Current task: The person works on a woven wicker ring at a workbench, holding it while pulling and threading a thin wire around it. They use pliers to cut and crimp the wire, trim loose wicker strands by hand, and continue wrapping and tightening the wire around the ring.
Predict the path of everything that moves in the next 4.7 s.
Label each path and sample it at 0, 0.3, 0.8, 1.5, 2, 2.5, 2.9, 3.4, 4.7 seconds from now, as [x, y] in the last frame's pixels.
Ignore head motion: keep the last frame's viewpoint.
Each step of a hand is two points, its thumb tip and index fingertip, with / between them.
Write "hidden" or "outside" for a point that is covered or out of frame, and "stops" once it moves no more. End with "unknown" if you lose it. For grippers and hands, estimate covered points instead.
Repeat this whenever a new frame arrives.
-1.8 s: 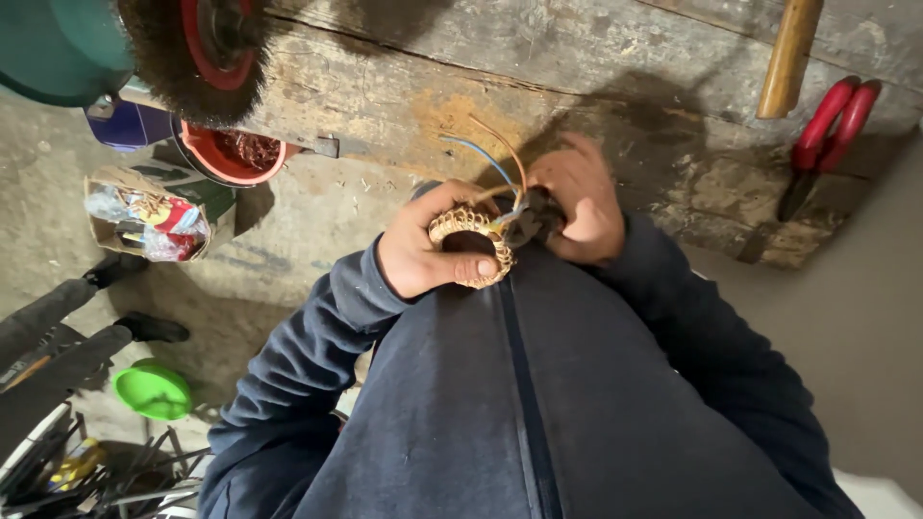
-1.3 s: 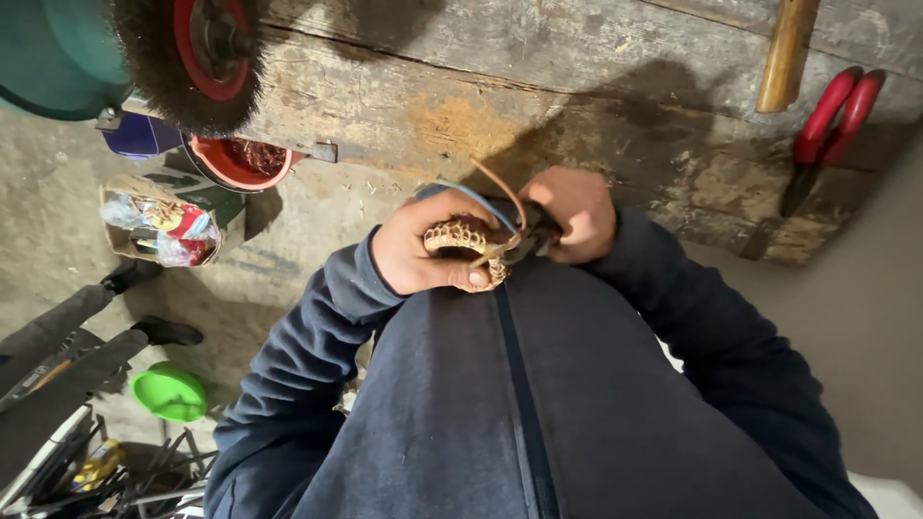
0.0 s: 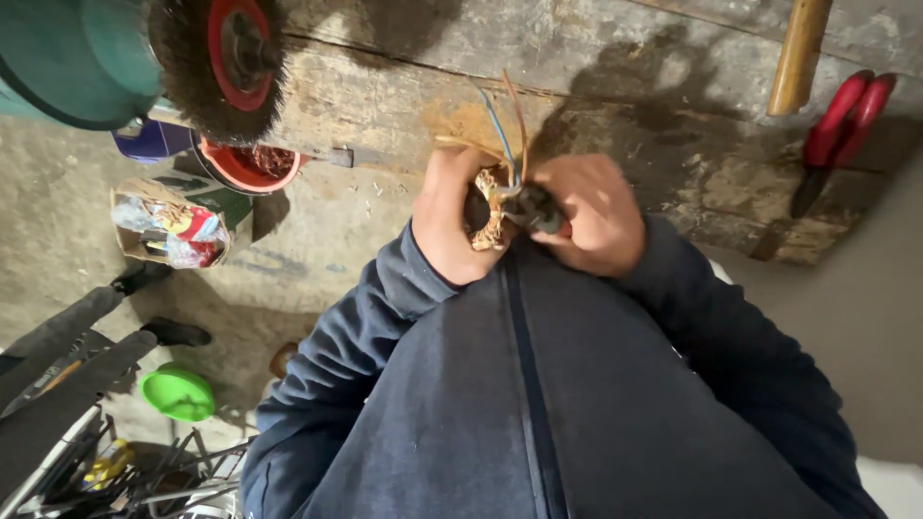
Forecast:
woven ring coil with wire leads: [492, 208] [486, 206] [489, 208] [481, 192] [493, 236] [456, 152] [459, 174] [468, 210] [488, 229]
red and black handled cutting pliers: [537, 211] [541, 198] [530, 201] [533, 207] [558, 245] [503, 155] [498, 172] [478, 195] [516, 214]
left hand: [512, 210]/[488, 154] [498, 225]/[489, 153] [502, 206]/[484, 146] [486, 183]/[470, 136] [489, 222]/[492, 180] [462, 156]/[433, 102] [470, 204]/[456, 132] [445, 234]/[472, 174] [495, 246]/[496, 188]
right hand: [530, 231]/[536, 178] [557, 195]/[556, 152] [551, 206]/[549, 149] [542, 226]/[542, 192] [570, 272]/[547, 243] [516, 171]/[512, 130] [530, 173]/[521, 143] [560, 163]/[531, 138] [585, 202]/[557, 163]

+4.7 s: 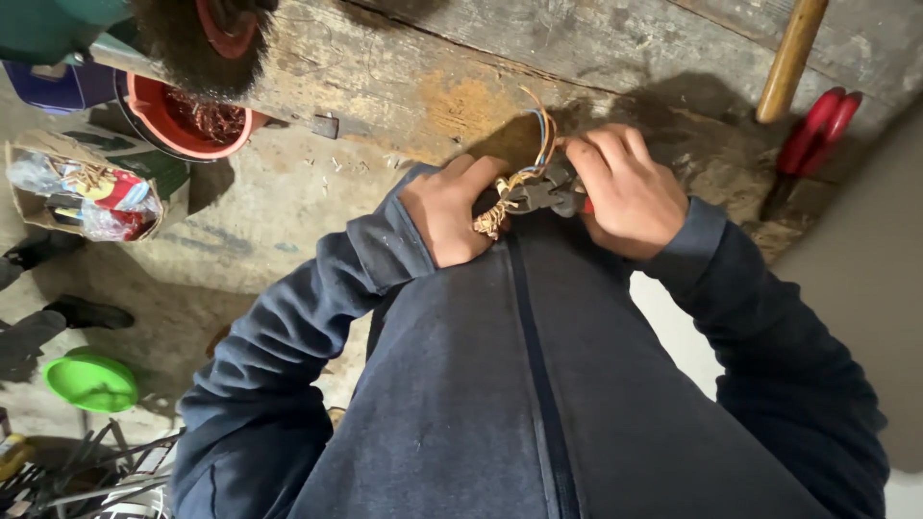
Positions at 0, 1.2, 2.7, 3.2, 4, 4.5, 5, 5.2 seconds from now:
woven ring coil with wire leads: [495, 211] [499, 160] [511, 179] [520, 197] [514, 200] [506, 179] [523, 187] [513, 174]
red and black handled cutting pliers: [552, 193] [534, 156] [606, 135] stops
left hand: [501, 229]/[506, 167] [492, 174]/[486, 98] [512, 190]/[513, 105] [522, 221]/[533, 133] [530, 214]/[533, 151] [513, 197]/[514, 121] [518, 199]/[534, 131] [520, 229]/[517, 158]
right hand: [591, 188]/[569, 146] [536, 164]/[541, 131] [523, 198]/[519, 153] [557, 220]/[522, 208] [536, 164]/[509, 152] [597, 154]/[585, 149] [503, 170]/[487, 146] [498, 168]/[481, 151]

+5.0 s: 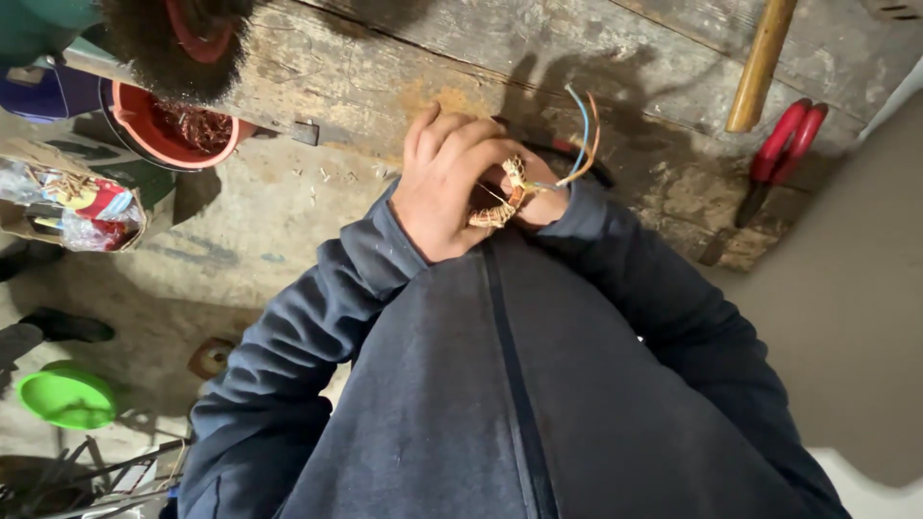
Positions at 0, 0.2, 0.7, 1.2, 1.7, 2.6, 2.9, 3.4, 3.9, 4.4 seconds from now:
woven ring coil with wire leads: [503, 196] [493, 184] [475, 191] [502, 158] [508, 159] [511, 174] [506, 165] [488, 158] [477, 155] [489, 180]
thin pale binding strand: [490, 193] [497, 191] hidden hidden hidden hidden hidden [516, 185] [556, 189] [517, 216]
left hand: [498, 209]/[513, 145] [501, 240]/[496, 171] [474, 200]/[474, 188] [488, 219]/[474, 209] [509, 187]/[500, 181] [495, 193]/[500, 184] [493, 220]/[502, 173] [493, 176]/[479, 146] [484, 173]/[476, 133] [479, 200]/[496, 168]
right hand: [484, 178]/[469, 154] [479, 176]/[462, 159] [503, 168]/[483, 169] [529, 143]/[507, 136] [525, 157]/[509, 157] [550, 159]/[512, 160] [512, 186]/[517, 179] [526, 199]/[533, 200] [585, 200]/[585, 207] [516, 196]/[524, 194]

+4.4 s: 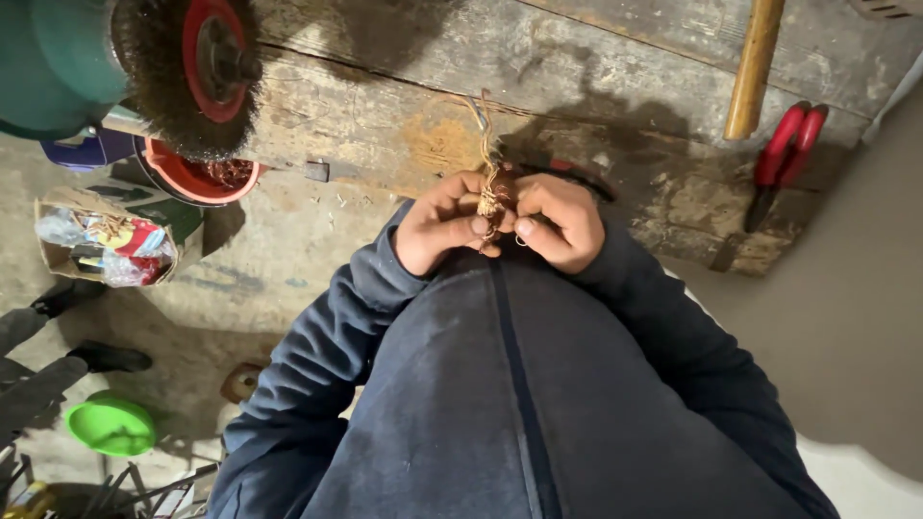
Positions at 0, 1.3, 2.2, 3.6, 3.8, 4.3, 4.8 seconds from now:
woven ring coil with wire leads: [492, 205] [524, 203] [503, 204] [463, 169] [500, 181] [485, 198] [481, 217]
thin pale binding strand: [519, 238] [485, 249] hidden [504, 193] [547, 194] hidden hidden
left hand: [482, 224]/[498, 193] [481, 246]/[479, 244] [503, 234]/[486, 235] [466, 177]/[449, 152] [497, 193]/[502, 147] [459, 194]/[461, 170] [482, 226]/[473, 223]
right hand: [518, 219]/[525, 216] [508, 222]/[519, 178] [524, 205]/[511, 193] [558, 252]/[553, 258] [638, 222]/[611, 236] [517, 216]/[521, 222] [495, 267]/[496, 235]

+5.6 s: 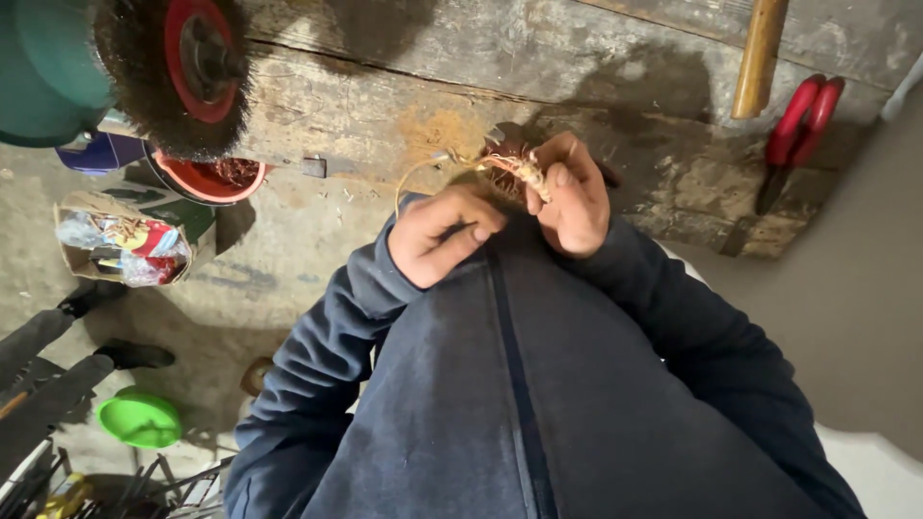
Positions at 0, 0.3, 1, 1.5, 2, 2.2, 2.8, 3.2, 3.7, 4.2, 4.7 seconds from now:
woven ring coil with wire leads: [516, 173] [493, 165] [477, 166] [429, 137] [459, 150] [467, 157] [466, 151] [442, 144] [414, 142] [458, 168] [493, 212]
thin pale binding strand: hidden hidden hidden hidden [483, 157] [496, 180] [529, 175] [503, 205] [505, 194] [519, 174] hidden
left hand: [483, 233]/[489, 227] [488, 212]/[482, 181] [475, 183]/[474, 128] [409, 152]/[404, 116] [449, 177]/[440, 124] [460, 179]/[451, 136] [456, 178]/[445, 140] [431, 173]/[413, 145] [370, 161]/[356, 118] [435, 197]/[433, 149] [461, 235]/[478, 210]
right hand: [562, 171]/[541, 165] [534, 211]/[521, 178] [507, 184]/[492, 184] [538, 189]/[536, 178] [489, 166]/[493, 156] [515, 206]/[511, 222] [577, 183]/[570, 181] [564, 253]/[571, 255] [565, 231]/[576, 241] [577, 173]/[569, 131] [516, 195]/[510, 160]

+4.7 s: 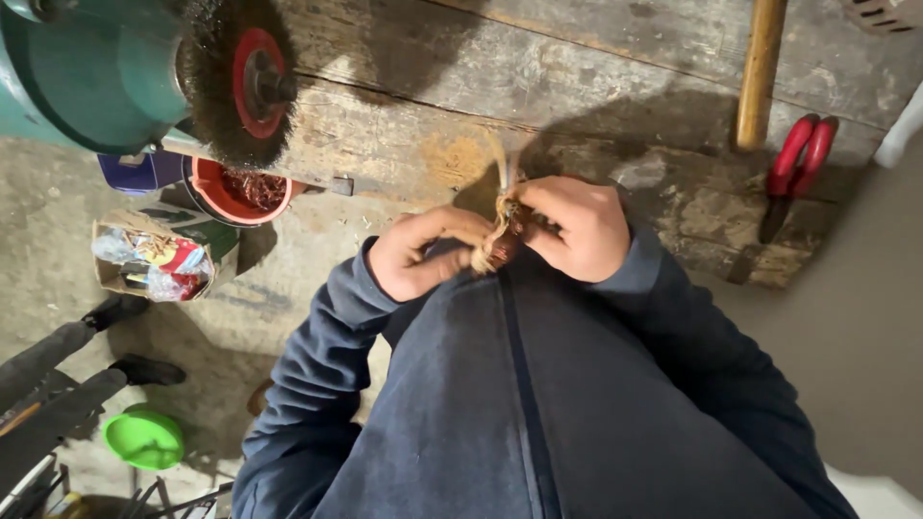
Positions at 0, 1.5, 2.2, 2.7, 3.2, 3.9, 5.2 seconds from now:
woven ring coil with wire leads: [499, 238] [533, 260] [557, 186] [500, 198] [495, 198] [497, 200] [488, 222]
left hand: [469, 259]/[485, 235] [384, 206]/[390, 233] [396, 194]/[394, 195] [497, 224]/[499, 186] [496, 230]/[495, 193] [496, 211]/[490, 164] [497, 286]/[501, 262]
right hand: [521, 224]/[516, 192] [532, 236]/[537, 234] [567, 158]/[564, 147] [535, 205]/[558, 149] [506, 223]/[506, 208] [598, 308]/[592, 315] [507, 244]/[492, 223]

